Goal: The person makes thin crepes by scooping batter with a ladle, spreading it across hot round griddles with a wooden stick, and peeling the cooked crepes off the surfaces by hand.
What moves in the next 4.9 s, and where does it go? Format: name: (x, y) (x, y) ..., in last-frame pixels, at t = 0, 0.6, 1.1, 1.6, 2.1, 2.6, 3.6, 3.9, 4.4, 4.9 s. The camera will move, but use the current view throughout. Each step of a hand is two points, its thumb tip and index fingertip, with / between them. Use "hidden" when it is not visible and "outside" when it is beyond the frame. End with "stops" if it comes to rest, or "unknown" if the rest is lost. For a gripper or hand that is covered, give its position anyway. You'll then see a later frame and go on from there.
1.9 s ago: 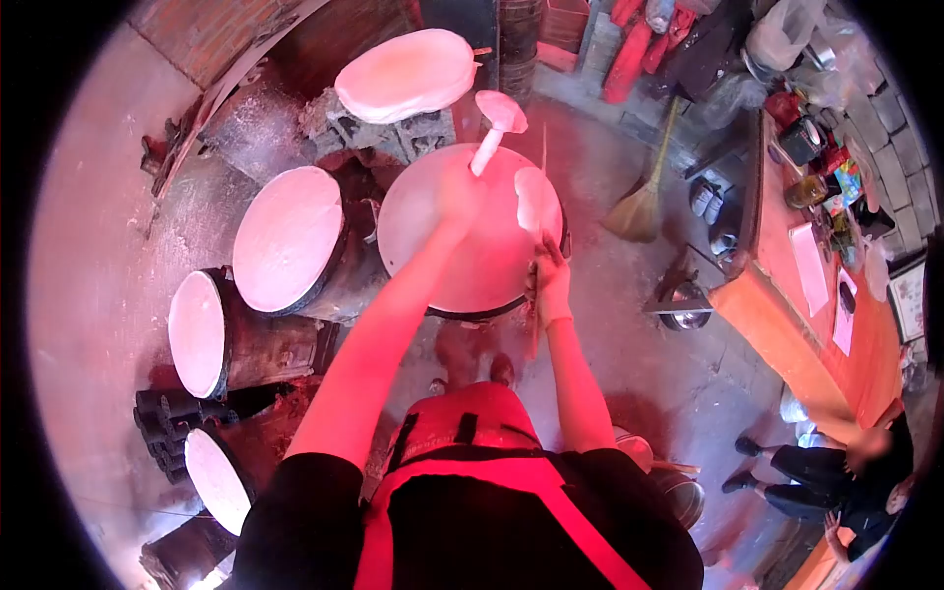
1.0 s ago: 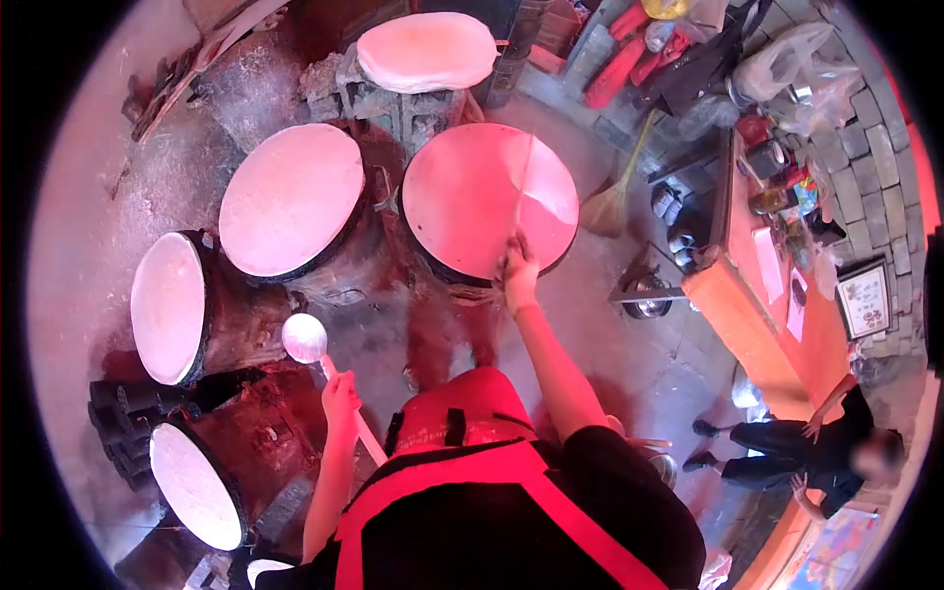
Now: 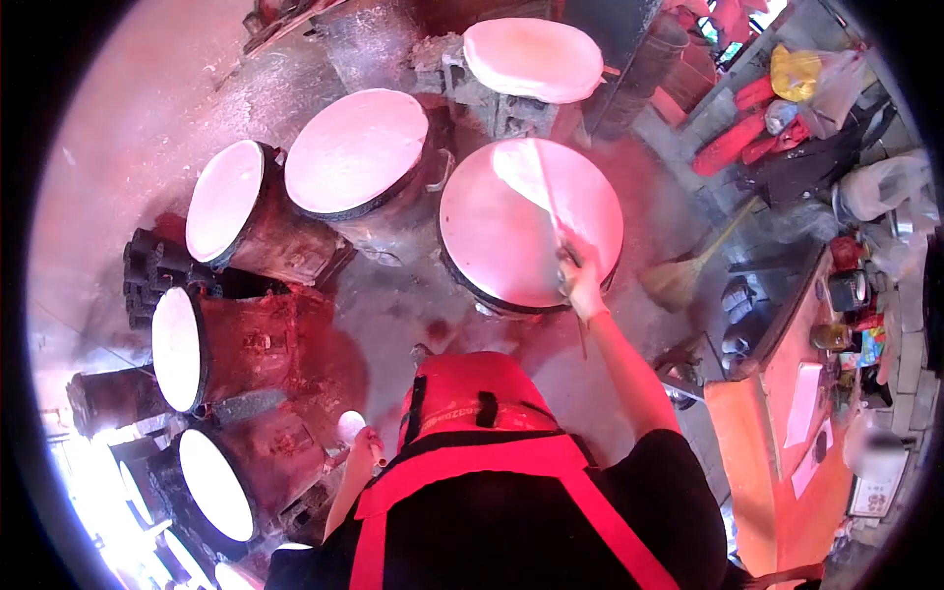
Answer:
long-handled ladle: (361, 438) (361, 431) (343, 415) (296, 332) (255, 353) (278, 340) (354, 330) (350, 303) (352, 300) (395, 279)
flat wooden spreading stick: (558, 233) (544, 234) (566, 288) (489, 333) (415, 244) (414, 278) (554, 333) (534, 294) (533, 315) (488, 324)
left hand: (373, 438)/(376, 431) (357, 431)/(371, 423) (354, 419)/(359, 411) (306, 333)/(311, 334) (261, 357)/(270, 361) (280, 341)/(293, 349) (358, 340)/(376, 347) (337, 306)/(351, 298) (351, 320)/(355, 324) (402, 287)/(395, 292)
right hand: (562, 253)/(561, 243) (590, 267)/(575, 252) (592, 330)/(583, 315) (472, 369)/(491, 350) (392, 256)/(414, 248) (410, 299)/(418, 290) (549, 355)/(550, 341) (531, 310)/(545, 297) (510, 325)/(524, 313) (480, 360)/(495, 347)

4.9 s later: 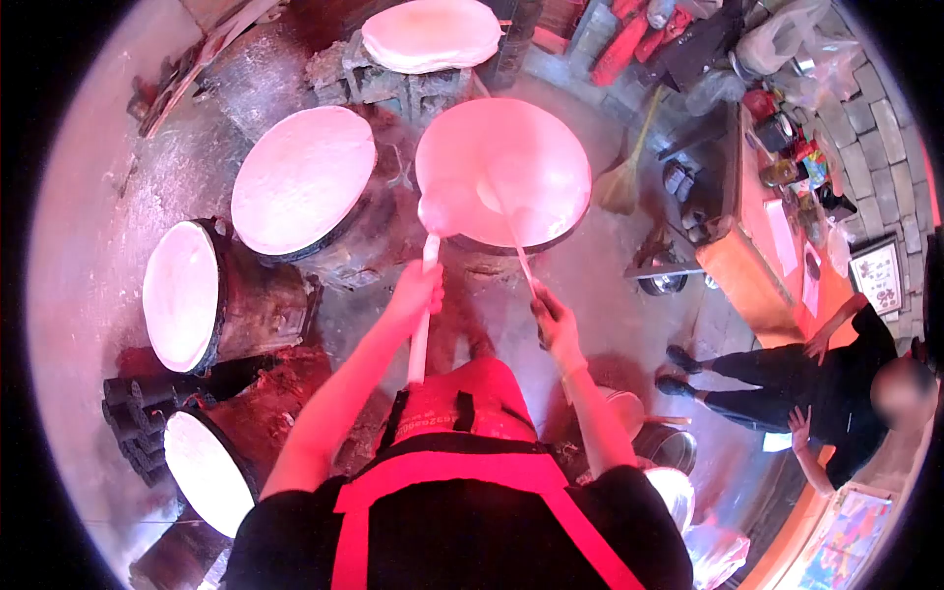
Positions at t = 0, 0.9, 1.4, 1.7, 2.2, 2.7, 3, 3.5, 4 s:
long-handled ladle: (431, 263) (403, 299) (272, 404) (207, 443) (160, 436) (166, 382) (203, 348) (262, 391) (510, 548)
flat wooden spreading stick: (525, 268) (573, 263) (229, 444) (214, 463) (169, 444) (175, 392) (216, 354) (279, 397) (535, 576)
thin round crepe: (181, 296) (181, 296) (181, 296) (178, 300) (189, 293) (362, 46) outside (428, 31) (428, 31)
left hand: (441, 267)/(436, 275) (415, 310)/(419, 311) (274, 408)/(291, 410) (211, 442)/(216, 436) (161, 440)/(167, 431) (168, 386)/(173, 378) (202, 358)/(206, 343) (266, 409)/(269, 386) (521, 549)/(515, 535)
right hand: (535, 302)/(539, 287) (566, 287)/(569, 264) (283, 413)/(270, 405) (184, 300)/(181, 275) (169, 249)/(175, 247) outside outside (390, 67)/(389, 45) (491, 526)/(488, 556)

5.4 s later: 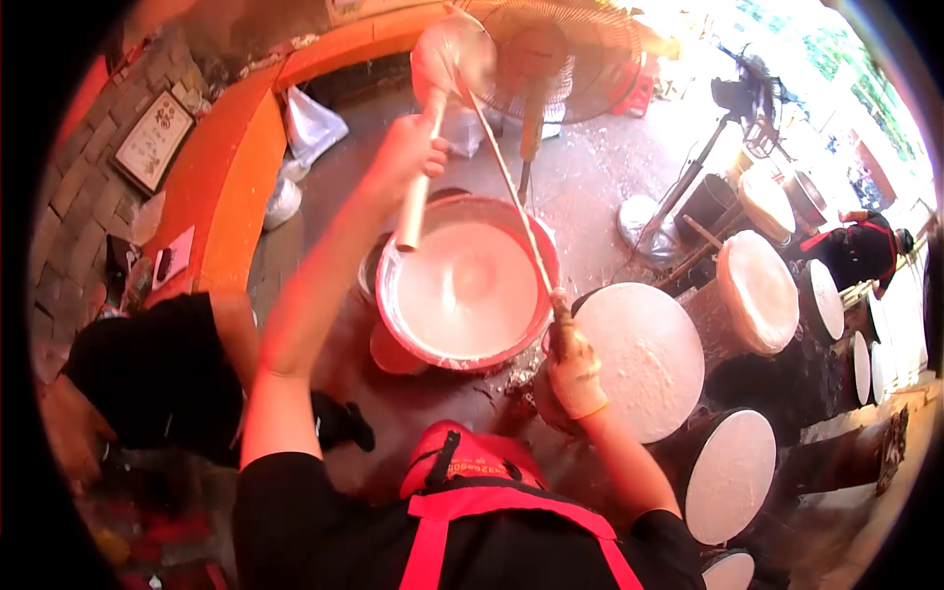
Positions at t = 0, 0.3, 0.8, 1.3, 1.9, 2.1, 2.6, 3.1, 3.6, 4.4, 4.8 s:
long-handled ladle: (434, 115) (451, 153) (657, 561) hidden outside outside outside outside outside outside outside
flat wooden spreading stick: (528, 229) (533, 240) outside hidden outside outside outside outside outside outside outside
left hand: (437, 105)/(439, 130) (456, 153)/(453, 173) (648, 563)/(630, 551) unknown
right hand: (559, 342)/(561, 299) (549, 341)/(563, 303) outside outside outside outside outside outside outside outside outside

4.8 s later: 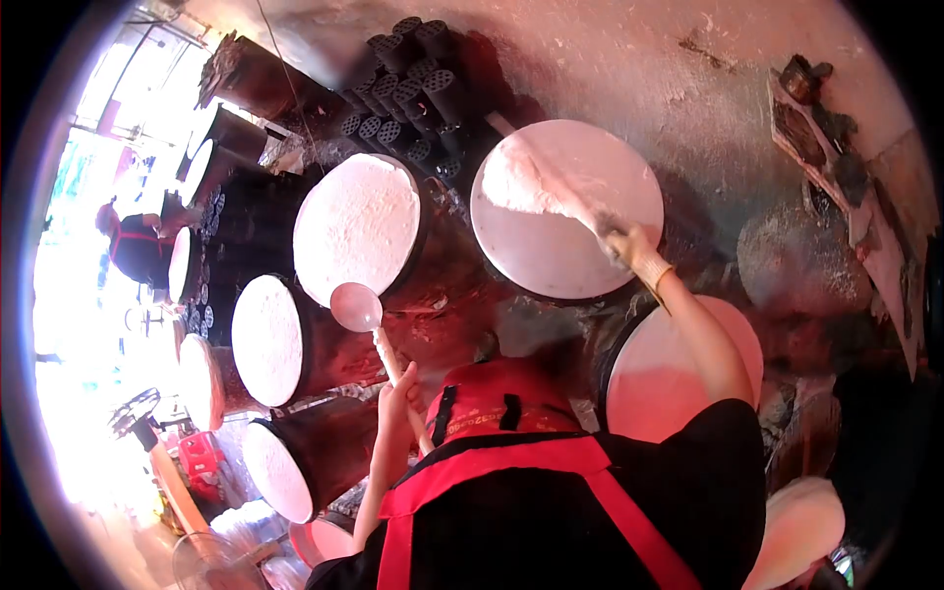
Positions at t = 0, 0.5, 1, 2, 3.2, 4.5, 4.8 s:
long-handled ladle: (382, 345) (377, 308) (305, 333) (342, 351) (449, 323) (398, 379) (445, 445)
flat wooden spreading stick: (575, 204) (553, 283) (443, 209) (528, 324) (572, 313) (535, 353) (602, 350)
thin round crepe: (679, 369) (679, 369) (679, 369) (679, 369) (679, 369) (679, 369) (687, 393)
left hand: (412, 366)/(412, 383) (392, 340)/(402, 330) (321, 366)/(326, 357) (357, 386)/(364, 382) (451, 338)/(451, 341) (388, 381)/(397, 393) (427, 442)/(449, 457)
right hand: (610, 247)/(599, 227) (569, 343)/(569, 323) (435, 231)/(448, 217) (515, 345)/(518, 338) (574, 350)/(582, 334) (534, 423)/(555, 414) (604, 399)/(635, 384)

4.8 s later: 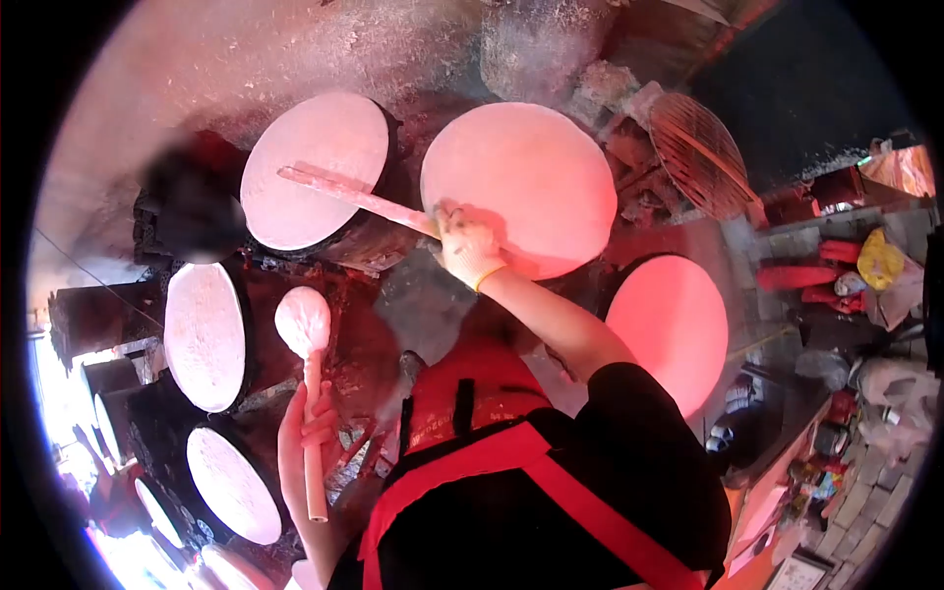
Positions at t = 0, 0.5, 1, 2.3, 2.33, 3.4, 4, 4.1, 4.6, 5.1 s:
long-handled ladle: (311, 375) (383, 331) (438, 245) (570, 113) (564, 107) (337, 311) (370, 376) (376, 390) (380, 385) (315, 360)
flat wooden spreading stick: (391, 211) (548, 66) (818, 159) (594, 253) (590, 245) (543, 212) (552, 207) (561, 216) (591, 247) (538, 310)
thin round crepe: (519, 189) (550, 159) (725, 122) (701, 158) stops
left hand: (299, 386)/(322, 382) (367, 346)/(395, 343) (413, 256)/(455, 257) (543, 139)/(540, 128) (539, 133)/(536, 121) (359, 319)/(362, 325) (392, 371)/(397, 371) (402, 385)/(404, 381) (406, 387)/(407, 384) (338, 382)/(339, 366)
right hand: (437, 245)/(444, 208) (560, 106)/(563, 104) (791, 154)/(785, 158) (574, 289)/(598, 264) (570, 277)/(594, 255) (545, 235)/(546, 217) (592, 243)/(578, 229) (607, 243)/(592, 232) (611, 273)/(601, 258) (522, 361)/(519, 348)

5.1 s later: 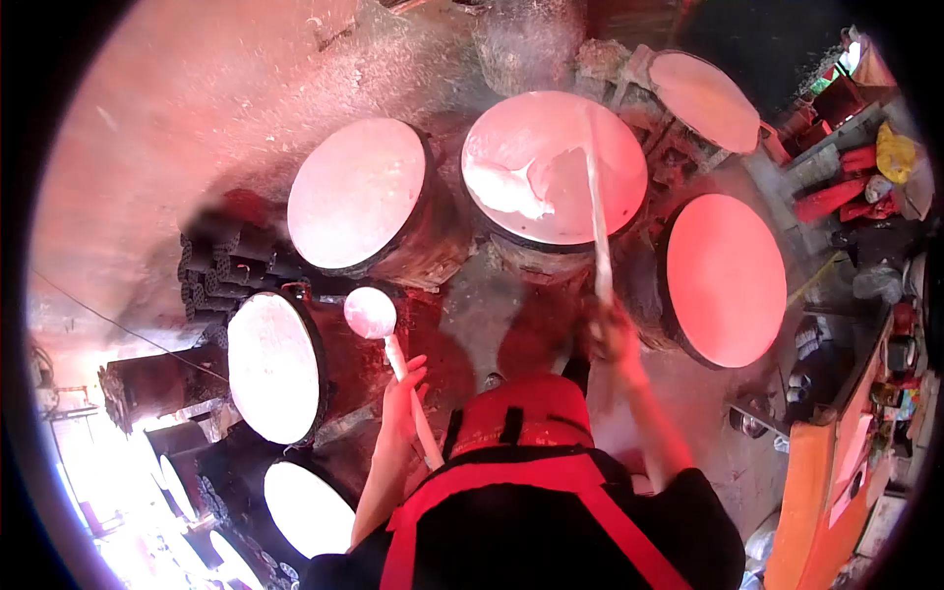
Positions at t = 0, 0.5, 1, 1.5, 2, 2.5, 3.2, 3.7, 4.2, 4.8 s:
long-handled ladle: (394, 355) (357, 414) (394, 392) (473, 356) (506, 335) (486, 328) (526, 236) (513, 257) (359, 429) (331, 556)
flat wooden spreading stick: (602, 258) (460, 220) (526, 277) (577, 251) (587, 193) (637, 232) (624, 254) (628, 219) (489, 294) (272, 482)
left hand: (420, 373)/(419, 358) (384, 428)/(385, 413) (422, 408)/(421, 390) (501, 371)/(500, 358) (532, 354)/(528, 349) (506, 350)/(505, 346) (534, 248)/(533, 253) (522, 262)/(529, 263) (373, 428)/(373, 436) (335, 555)/(333, 551)
right hand: (599, 311)/(592, 301) (445, 237)/(464, 219) (520, 263)/(527, 247) (601, 276)/(595, 261) (613, 227)/(613, 206) (615, 248)/(617, 232) (621, 284)/(622, 265) (636, 244)/(626, 239) (532, 339)/(526, 308) (290, 446)/(279, 436)

